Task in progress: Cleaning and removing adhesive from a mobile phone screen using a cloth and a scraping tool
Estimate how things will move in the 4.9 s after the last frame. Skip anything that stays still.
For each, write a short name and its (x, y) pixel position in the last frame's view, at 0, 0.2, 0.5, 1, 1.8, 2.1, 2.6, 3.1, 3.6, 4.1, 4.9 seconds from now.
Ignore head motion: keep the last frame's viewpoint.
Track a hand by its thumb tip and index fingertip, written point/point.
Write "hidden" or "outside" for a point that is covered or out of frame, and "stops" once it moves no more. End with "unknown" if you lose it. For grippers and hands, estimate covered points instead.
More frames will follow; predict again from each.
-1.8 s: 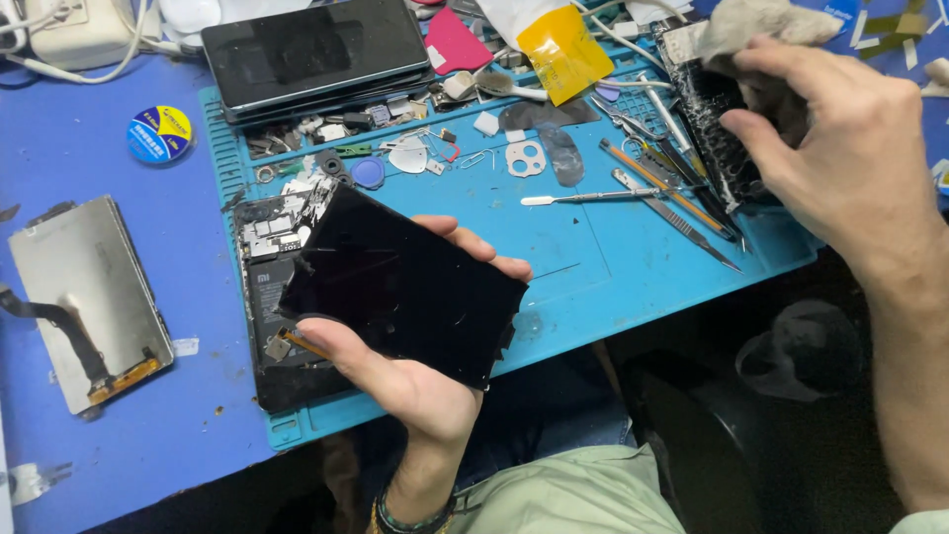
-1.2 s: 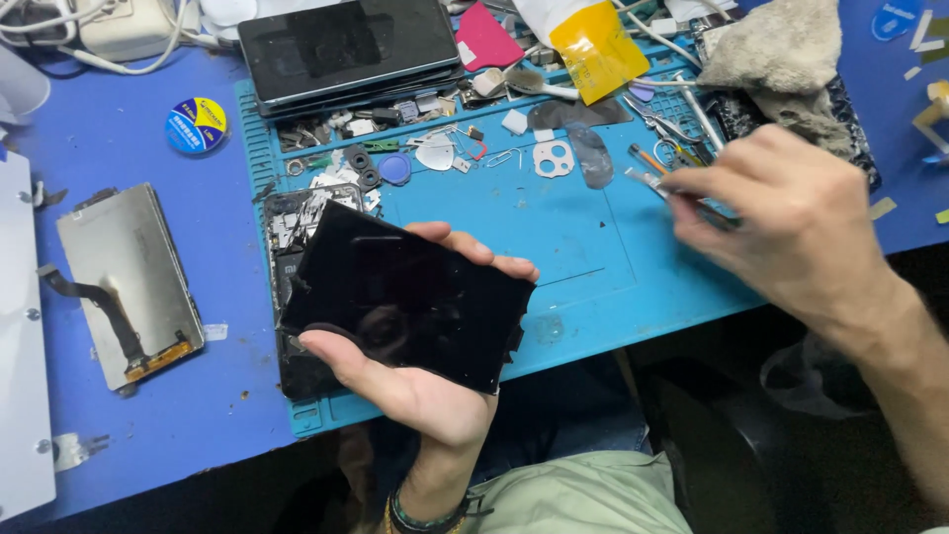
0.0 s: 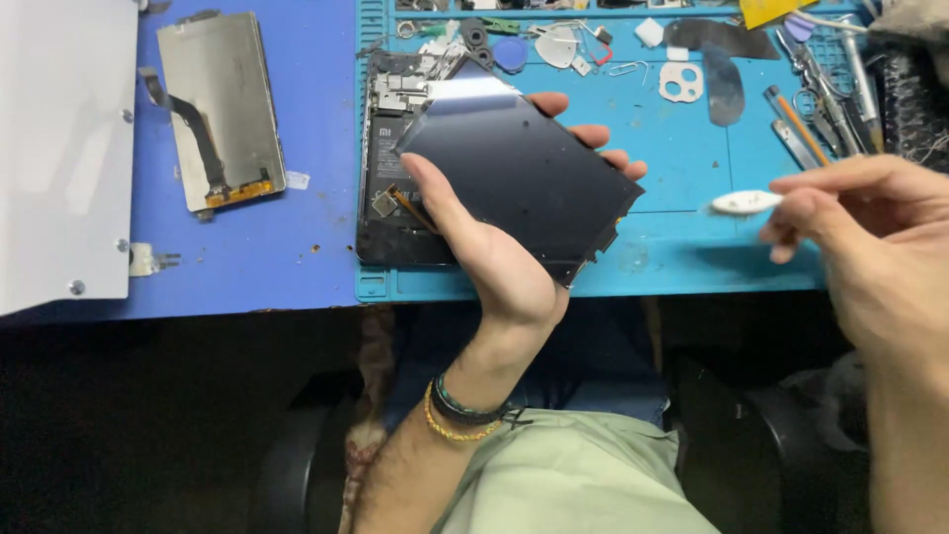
small white brush: (759, 200) (728, 233) (600, 294) (599, 303) (611, 286) (633, 237) (718, 183) (724, 193) stops
left hand: (405, 159)/(559, 112) (404, 162)/(537, 115) (430, 156)/(532, 121) (443, 160)/(543, 126) (451, 153)/(554, 129) (456, 157)/(555, 133) (467, 148)/(548, 126) (469, 146)/(547, 120) (463, 148)/(546, 121) (469, 163)/(541, 124) (477, 164)/(537, 124)
right hand: (782, 183)/(781, 185) (747, 234)/(749, 220) (622, 282)/(620, 271) (613, 287)/(616, 287) (630, 275)/(630, 272) (661, 223)/(659, 232) (725, 178)/(730, 173) (606, 260)/(610, 269) (603, 258)/(604, 267) (614, 254)/(630, 227) (622, 248)/(622, 240)

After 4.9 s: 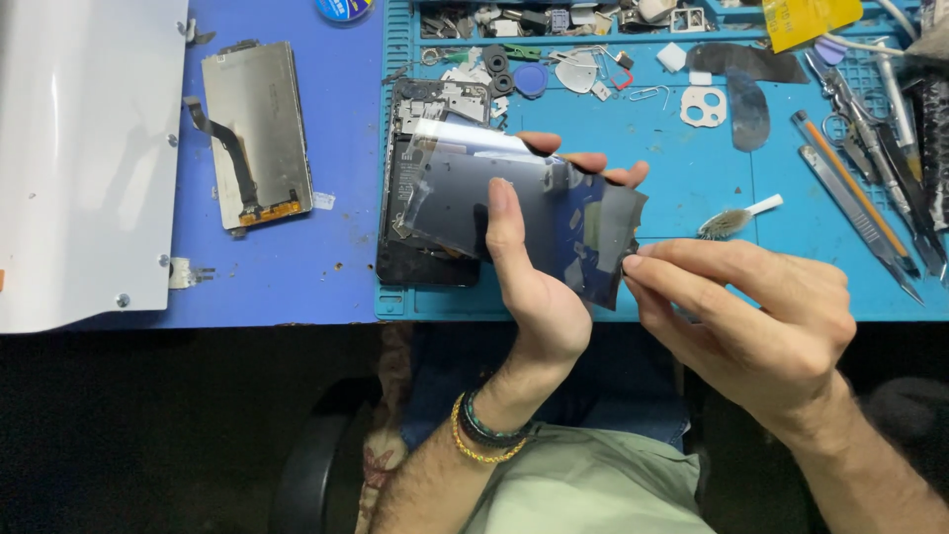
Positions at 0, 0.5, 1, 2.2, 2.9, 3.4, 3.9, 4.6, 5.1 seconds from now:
black phone display panel: (523, 205) (526, 210) (535, 212) (566, 219) (548, 216) (550, 216) (549, 221) (558, 228) (586, 247)
left hand: (493, 190)/(553, 150) (502, 202)/(562, 154) (501, 184)/(569, 152) (510, 194)/(608, 164) (539, 207)/(597, 166) (531, 199)/(602, 163) (525, 201)/(601, 164) (567, 229)/(605, 176) (651, 259)/(630, 203)
right hand: (636, 275)/(635, 267) (639, 258)/(648, 264) (868, 320)/(852, 337) (830, 440)/(799, 411) (670, 235)/(677, 234) (674, 235)/(679, 241) (678, 230)/(680, 236) (675, 236)/(685, 235) (675, 234)/(691, 234)

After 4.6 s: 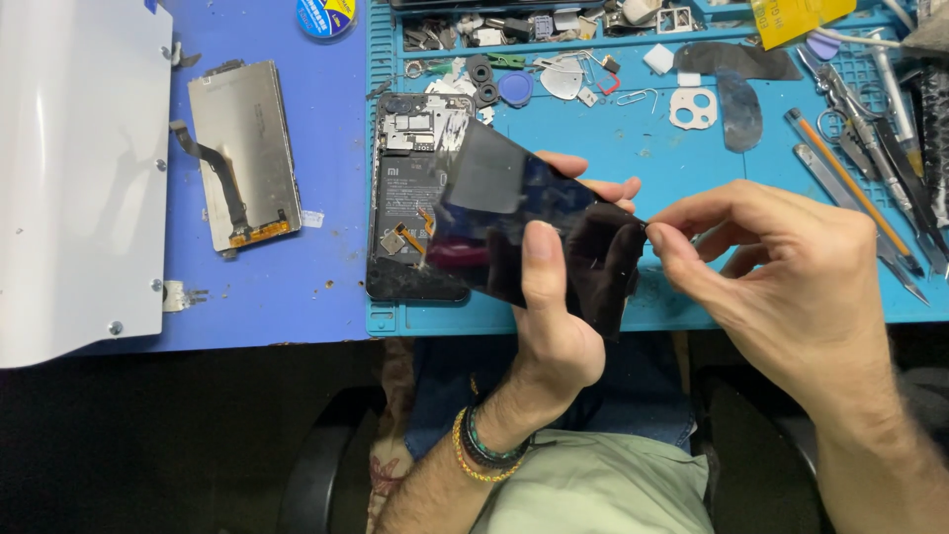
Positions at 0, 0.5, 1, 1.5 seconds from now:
black phone display panel: (534, 230) (562, 248) (592, 282) (621, 313)
left hand: (537, 232)/(579, 176) (619, 261)/(600, 203) (668, 285)/(620, 197) (702, 305)/(664, 214)

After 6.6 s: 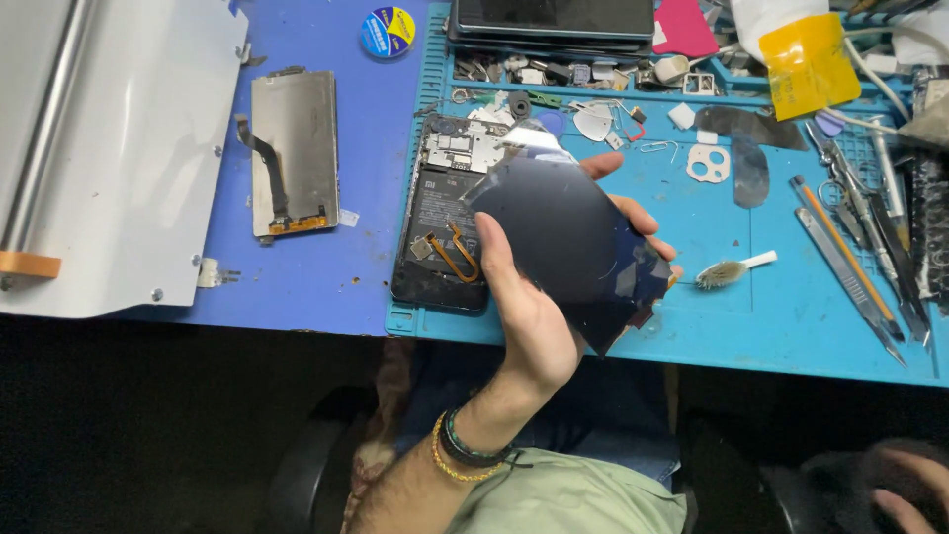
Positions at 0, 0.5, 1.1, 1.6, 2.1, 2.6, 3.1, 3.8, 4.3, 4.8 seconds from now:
black phone display panel: (571, 245) (587, 236) (588, 226) (592, 232) (706, 197) (704, 201) (703, 203) (706, 199) (686, 237) (669, 240)
left hand: (480, 212)/(618, 167) (498, 219)/(628, 174) (506, 213)/(620, 165) (586, 230)/(627, 173) (706, 252)/(682, 218) (706, 258)/(681, 215) (706, 258)/(681, 207) (701, 255)/(684, 217) (752, 307)/(658, 161) (722, 278)/(667, 167)
right hand: (852, 495)/(858, 455) (916, 473)/(875, 496) (850, 370)/(811, 380) (684, 310)/(676, 274) (825, 245)/(804, 214) (830, 237)/(799, 206) (831, 241)/(801, 208) (799, 262)/(818, 230) (782, 269)/(782, 277) (796, 262)/(805, 220)

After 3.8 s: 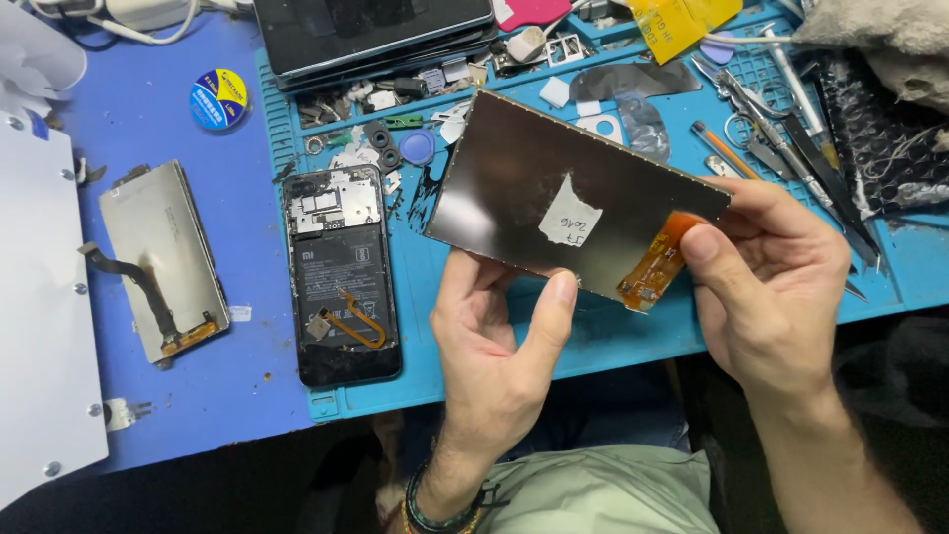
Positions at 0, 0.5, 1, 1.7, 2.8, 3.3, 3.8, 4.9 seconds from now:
black phone display panel: (572, 200) (553, 257) (542, 260) (522, 288) (541, 354) (539, 337) (573, 295) (672, 301)
left hand: (567, 278)/(542, 237) (612, 345)/(493, 187) (585, 307)/(500, 192) (545, 287)/(509, 201) (481, 225)/(472, 204) unknown
right hand: (696, 236)/(710, 191) (678, 251)/(671, 268) (686, 244)/(692, 185) (662, 285)/(672, 216) (647, 293)/(678, 236) (648, 279)/(688, 221) (657, 282)/(703, 221) (727, 322)/(741, 265)

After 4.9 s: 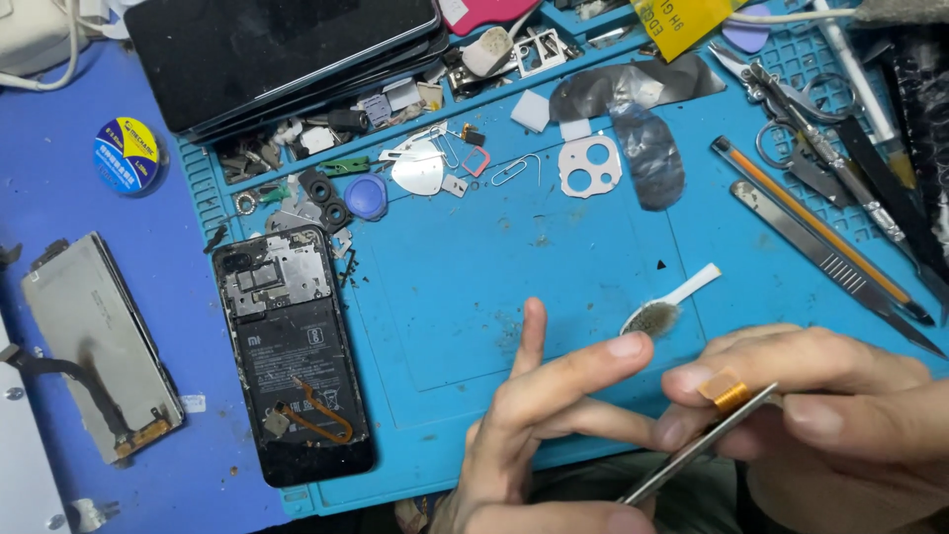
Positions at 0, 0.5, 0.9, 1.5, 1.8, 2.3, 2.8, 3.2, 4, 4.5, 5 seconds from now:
black phone display panel: (690, 452) (683, 449) (588, 452) (550, 453) (529, 429) (478, 401) (510, 446) (511, 478) (498, 449) (509, 469) (519, 470)
small white brush: (670, 303) (670, 303) (670, 303) (670, 303) (670, 303) (670, 303) (670, 303) (674, 318) (694, 381) stops
left hand: (628, 526)/(644, 528) (632, 510)/(634, 524) (641, 512)/(598, 483) outside/(541, 393) outside/(513, 381) (408, 458)/(506, 351) (479, 419)/(526, 327) (489, 467)/(544, 354) (442, 410)/(531, 322) (446, 433)/(547, 329) (480, 448)/(543, 317)
right hand: (766, 449)/(790, 406) (820, 473)/(761, 450) (715, 424)/(787, 346) (702, 385)/(733, 258) (679, 355)/(691, 277) (622, 368)/(641, 352) (660, 327)/(656, 339) (653, 353)/(652, 318) (829, 259)/(837, 227) (878, 219)/(891, 176) (886, 205)/(890, 180)

